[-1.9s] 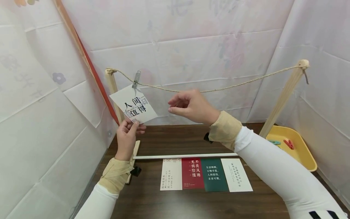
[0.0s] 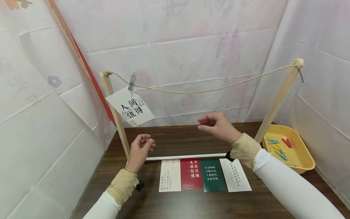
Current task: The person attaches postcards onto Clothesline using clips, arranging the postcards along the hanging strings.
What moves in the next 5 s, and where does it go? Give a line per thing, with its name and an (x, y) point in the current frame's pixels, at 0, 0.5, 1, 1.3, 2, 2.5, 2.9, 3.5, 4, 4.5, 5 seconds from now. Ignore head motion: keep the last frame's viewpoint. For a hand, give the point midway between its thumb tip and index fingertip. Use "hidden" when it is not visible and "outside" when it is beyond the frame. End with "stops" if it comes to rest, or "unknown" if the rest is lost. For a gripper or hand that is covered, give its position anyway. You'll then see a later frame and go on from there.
left hand: (146, 139) (149, 144) (153, 147) (155, 149) (159, 154) (161, 157) (163, 160) (165, 164) (166, 166) (166, 170) (167, 171)
right hand: (194, 126) (202, 128) (210, 131) (215, 133) (226, 138) (233, 142) (238, 144) (244, 146) (251, 145) (256, 146) (265, 146)

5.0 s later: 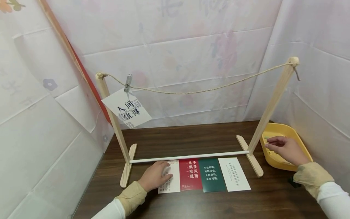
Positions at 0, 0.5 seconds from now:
right hand: (263, 145) (271, 142)

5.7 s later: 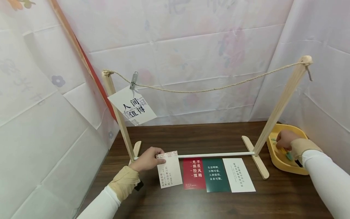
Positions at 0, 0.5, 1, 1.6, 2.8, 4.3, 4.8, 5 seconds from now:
cream postcard with red pattern: (170, 169) (168, 164) (166, 161) (166, 158) (168, 152) (168, 142) (167, 137) (167, 136)
yellow clothespin: hidden hidden (279, 133) (278, 130) (278, 127) (276, 124) (265, 124) (261, 123)
left hand: (160, 162) (160, 156) (158, 153) (157, 151) (159, 146) (156, 136) (156, 132) (155, 131)

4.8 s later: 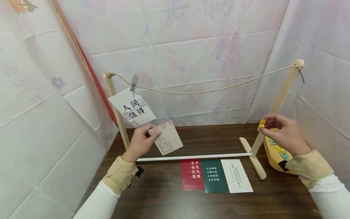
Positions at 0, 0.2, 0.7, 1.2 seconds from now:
yellow clothespin: (261, 125) (257, 124) (249, 121) (240, 119)
left hand: (155, 133) (155, 132) (154, 128) (155, 125)
right hand: (258, 125) (254, 124) (245, 121) (237, 119)

